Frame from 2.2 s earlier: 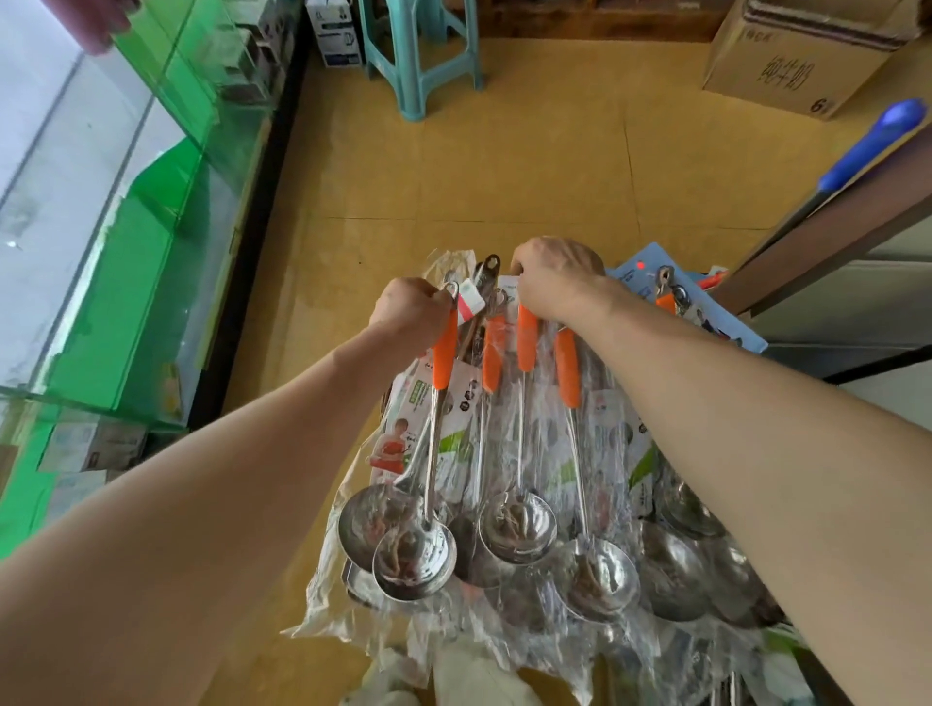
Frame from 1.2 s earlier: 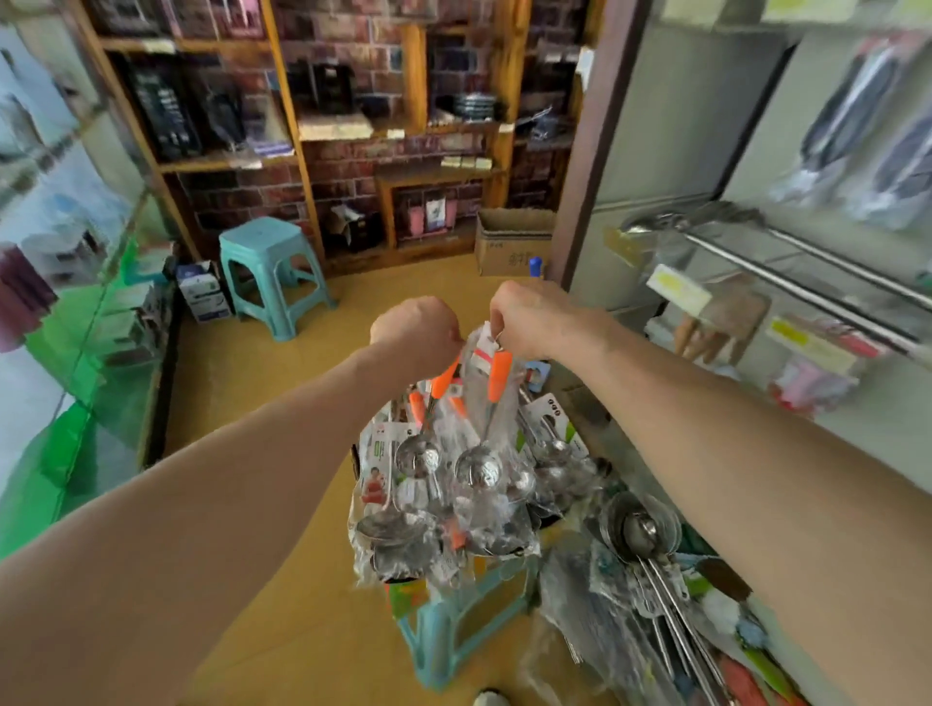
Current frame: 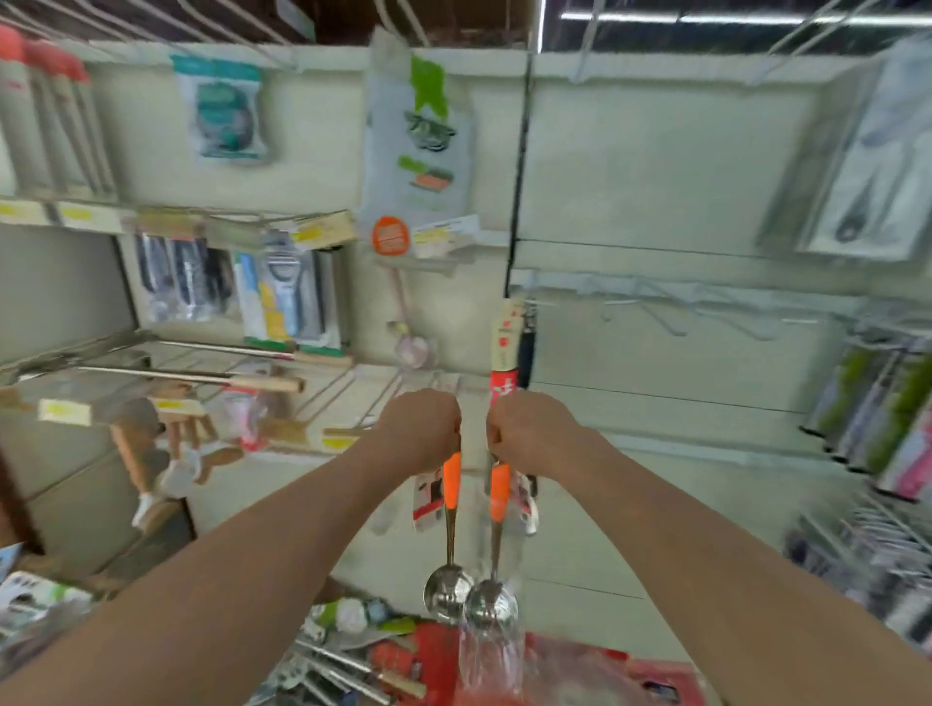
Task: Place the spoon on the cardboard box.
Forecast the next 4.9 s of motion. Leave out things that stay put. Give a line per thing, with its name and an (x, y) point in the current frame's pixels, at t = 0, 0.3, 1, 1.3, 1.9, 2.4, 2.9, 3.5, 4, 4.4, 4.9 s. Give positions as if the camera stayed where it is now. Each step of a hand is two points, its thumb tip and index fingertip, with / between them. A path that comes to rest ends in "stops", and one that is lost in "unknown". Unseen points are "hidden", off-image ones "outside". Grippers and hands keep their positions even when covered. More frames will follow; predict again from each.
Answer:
orange-handled steel ladle with white tag: (451, 527) (580, 535) (590, 435) (575, 414) (585, 399) (575, 398) (576, 392) (605, 400) (561, 401) (563, 429) (594, 440)
orange-handled steel ladle in plastic sleeve: (497, 539) (663, 539) (635, 408) (607, 378) (625, 374) (612, 369) (613, 349) (651, 370) (599, 380) (607, 388) (606, 386)
left hand: (450, 427)/(449, 428) (565, 426)/(559, 432) (607, 335)/(607, 346) (602, 320)/(610, 330) (602, 317)/(608, 326) (596, 321)/(598, 332) (592, 321)/(600, 329) (599, 323)/(606, 327) (586, 324)/(595, 327) (585, 342)/(583, 346) (610, 360)/(604, 359)
right hand: (500, 427)/(493, 425) (618, 424)/(602, 427) (625, 338)/(604, 344) (619, 327)/(603, 328) (610, 312)/(597, 319) (619, 322)/(609, 335) (605, 323)/(602, 330) (604, 318)/(599, 317) (611, 326)/(602, 327) (609, 334)/(606, 304) (610, 342)/(593, 349)

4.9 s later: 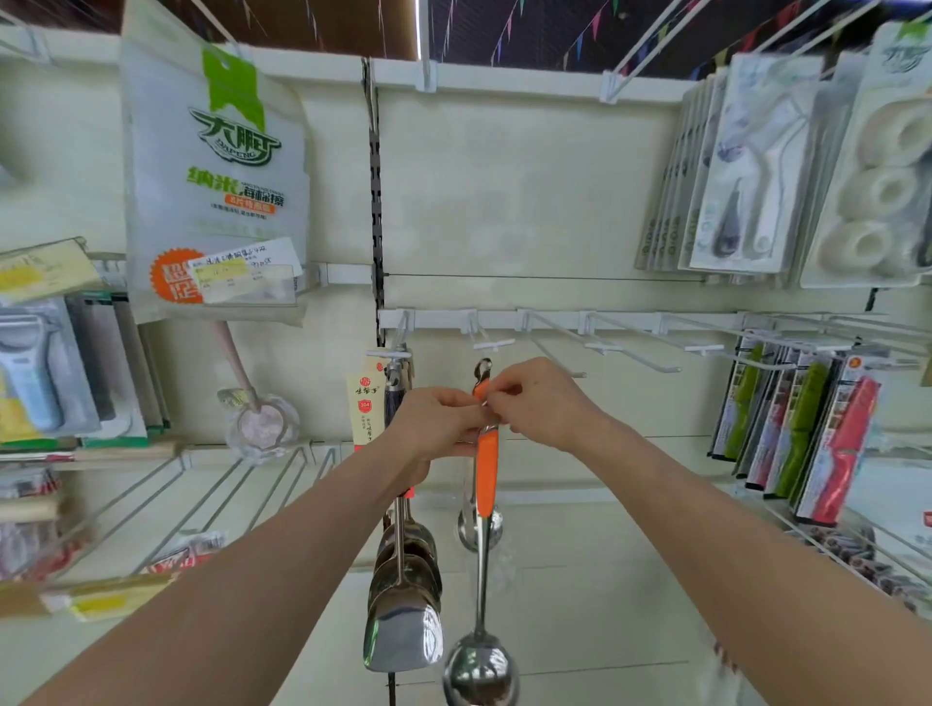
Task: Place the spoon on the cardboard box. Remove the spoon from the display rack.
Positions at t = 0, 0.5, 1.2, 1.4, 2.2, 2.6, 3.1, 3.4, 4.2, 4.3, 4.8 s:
orange-handled steel ladle with white tag: (482, 553) (497, 534) (493, 513) (488, 512) (485, 474) (475, 473) (466, 481) (466, 481) hidden hidden hidden
left hand: (499, 419)/(492, 417) (494, 398)/(491, 396) (487, 378)/(484, 372) (479, 380)/(477, 372) (473, 369)/(478, 385) (471, 378)/(467, 388) (386, 433)/(388, 446) (250, 472)/(249, 482) outside outside unknown
right hand: (496, 395)/(477, 406) (496, 389)/(485, 390) (505, 360)/(494, 377) (497, 362)/(491, 371) (498, 364)/(478, 370) (485, 369)/(488, 380) (413, 436)/(420, 440) (328, 470)/(338, 474) outside outside outside

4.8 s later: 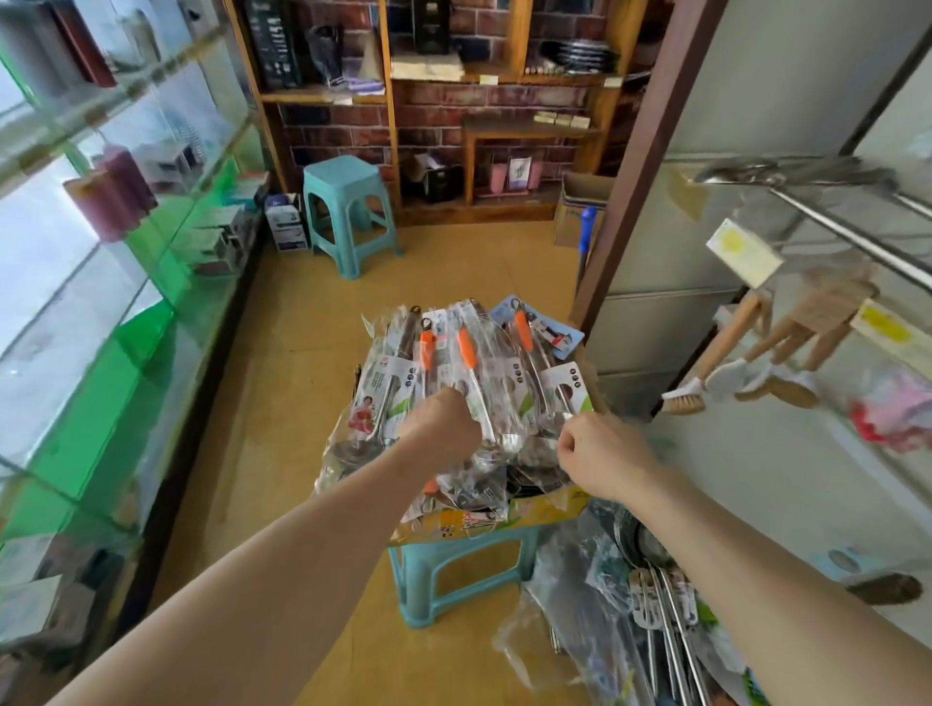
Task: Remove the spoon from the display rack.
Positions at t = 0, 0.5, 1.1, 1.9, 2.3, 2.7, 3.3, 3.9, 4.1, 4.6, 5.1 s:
orange-handled steel ladle in plastic sleeve: (481, 393) (481, 393) (478, 388) (507, 457) (479, 470) (470, 481) (468, 477) (477, 464) (496, 471) (751, 643) outside
orange-handled steel ladle in plastic sleeve: (425, 387) (425, 387) (425, 387) (425, 387) (425, 387) (426, 404) (432, 388) (464, 366) (473, 384) (654, 503) outside
left hand: (452, 427)/(459, 432) (441, 402)/(446, 408) (459, 390)/(453, 398) (516, 418)/(518, 424) (466, 376)/(470, 383) (431, 353)/(419, 353) (447, 340)/(436, 314) (490, 283)/(492, 283) (518, 302)/(513, 309) (774, 420)/(744, 412) unknown
right hand: (568, 438)/(565, 456) (495, 410)/(496, 410) (479, 418)/(496, 417) (521, 319)/(515, 328) (503, 339)/(495, 358) (467, 351)/(469, 366) (470, 350)/(470, 350) (502, 343)/(499, 359) (540, 367)/(535, 378) (901, 549)/(872, 567) unknown

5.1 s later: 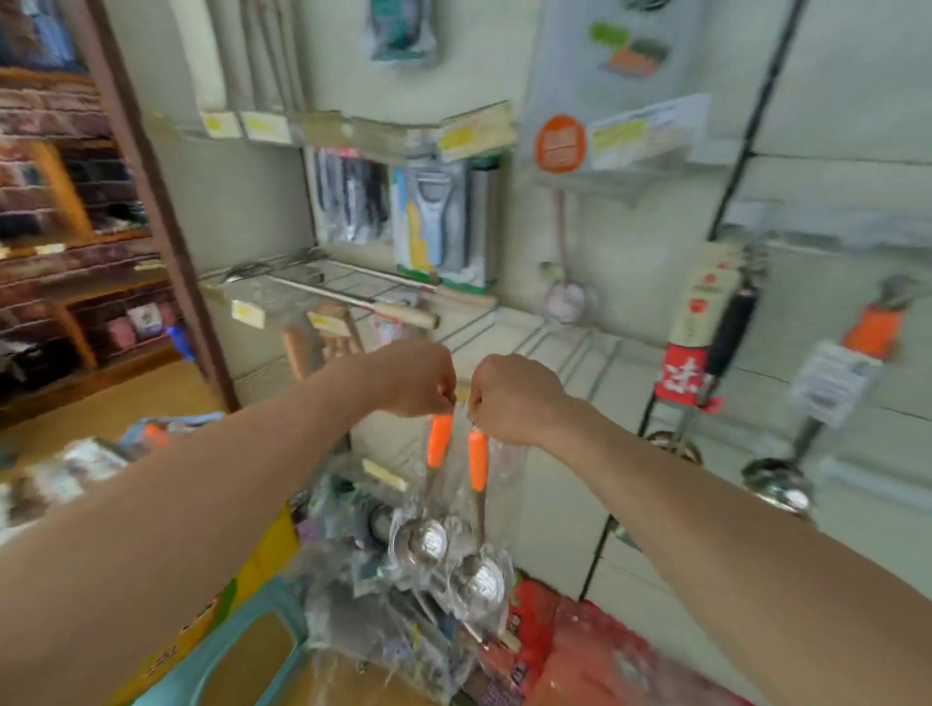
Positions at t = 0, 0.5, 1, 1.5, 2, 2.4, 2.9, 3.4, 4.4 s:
orange-handled steel ladle in plastic sleeve: (479, 512) (750, 581) outside outside outside outside outside outside outside
orange-handled steel ladle in plastic sleeve: (430, 491) (647, 521) (807, 511) (831, 490) (721, 452) (734, 439) (746, 445) (760, 422) (772, 416)
left hand: (454, 401)/(449, 399) (676, 426)/(666, 433) (845, 408)/(805, 420) (884, 346)/(863, 369) (913, 346)/(868, 362) (891, 365)/(904, 371) (892, 345)/(870, 355) (876, 325)/(886, 333) (911, 290)/(889, 315)
right hand: (481, 393)/(473, 390) (740, 420)/(726, 424) (904, 410)/(892, 431) (924, 397)/(890, 403) (913, 358)/(919, 348) (927, 352)/(925, 342) (915, 330)/(894, 351) (927, 317)/(920, 314) outside/(922, 292)

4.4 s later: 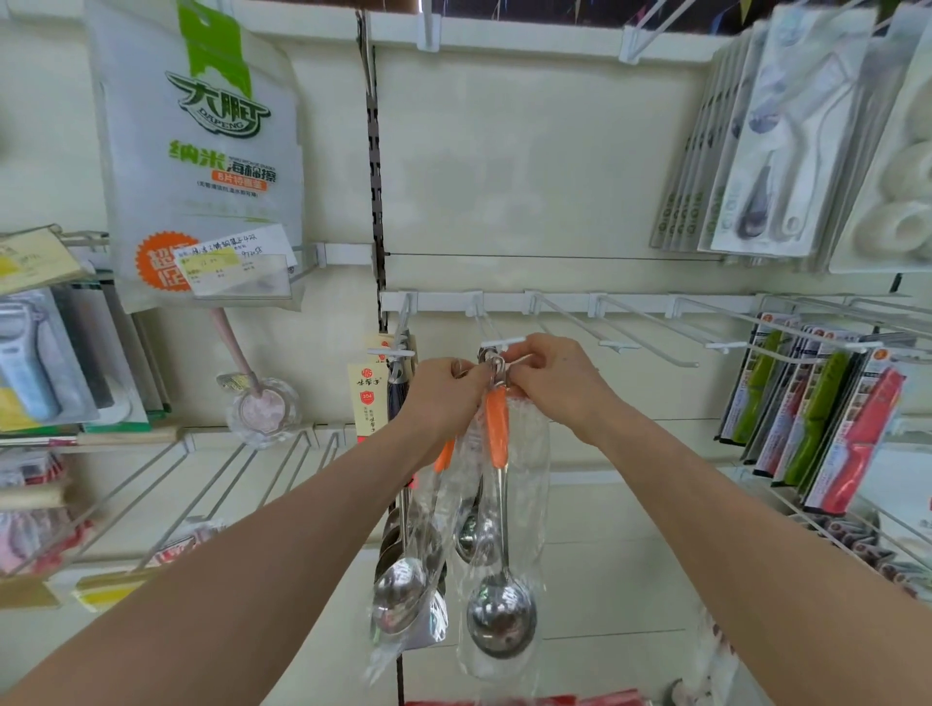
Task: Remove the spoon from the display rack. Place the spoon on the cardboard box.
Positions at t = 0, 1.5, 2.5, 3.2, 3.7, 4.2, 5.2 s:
orange-handled steel ladle in plastic sleeve: (502, 502) (482, 510) (482, 510) (482, 510) hidden hidden hidden
orange-handled steel ladle in plastic sleeve: (428, 502) (473, 551) (497, 533) (488, 501) (487, 464) (497, 468) (499, 477)
left hand: (492, 361)/(485, 384) (505, 378)/(496, 408) (501, 402)/(509, 411) (487, 379)/(490, 400) (482, 371)/(484, 388) (479, 381)/(479, 393) (214, 658)/(205, 649)
right hand: (513, 369)/(496, 362) (463, 456)/(474, 431) (504, 377)/(492, 381) (501, 359)/(488, 367) (508, 352)/(507, 360) (505, 350)/(496, 356) (323, 587)/(314, 563)

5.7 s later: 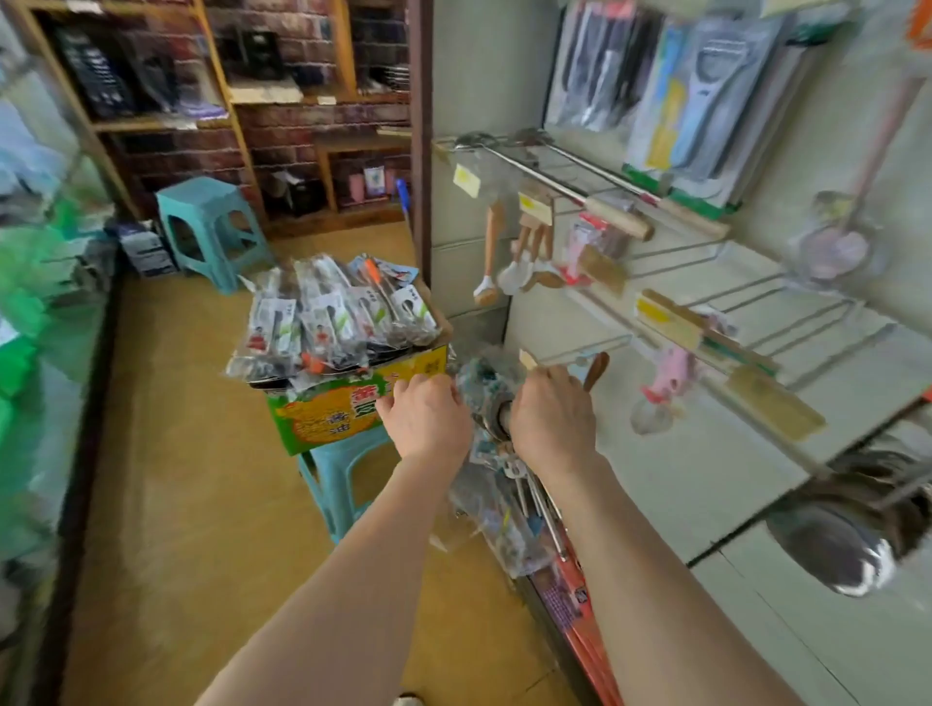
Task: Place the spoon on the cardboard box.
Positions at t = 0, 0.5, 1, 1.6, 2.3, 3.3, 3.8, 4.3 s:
orange-handled steel ladle in plastic sleeve: (386, 296) (386, 296) (386, 296) (386, 296) (386, 296) (399, 313) (389, 291) (359, 257)
left hand: (444, 391)/(449, 392) (323, 368)/(335, 367) (333, 322)/(342, 322) (358, 300)/(364, 304) (329, 281)/(337, 286) (338, 270)/(344, 276) (331, 276)/(336, 283) (301, 275)/(307, 282)
right hand: (530, 384)/(533, 375) (399, 352)/(403, 345) (397, 308)/(393, 303) (406, 307)/(404, 305) (373, 270)/(374, 275) (367, 257)/(358, 256) (348, 240)/(349, 246) (318, 193)/(317, 200)

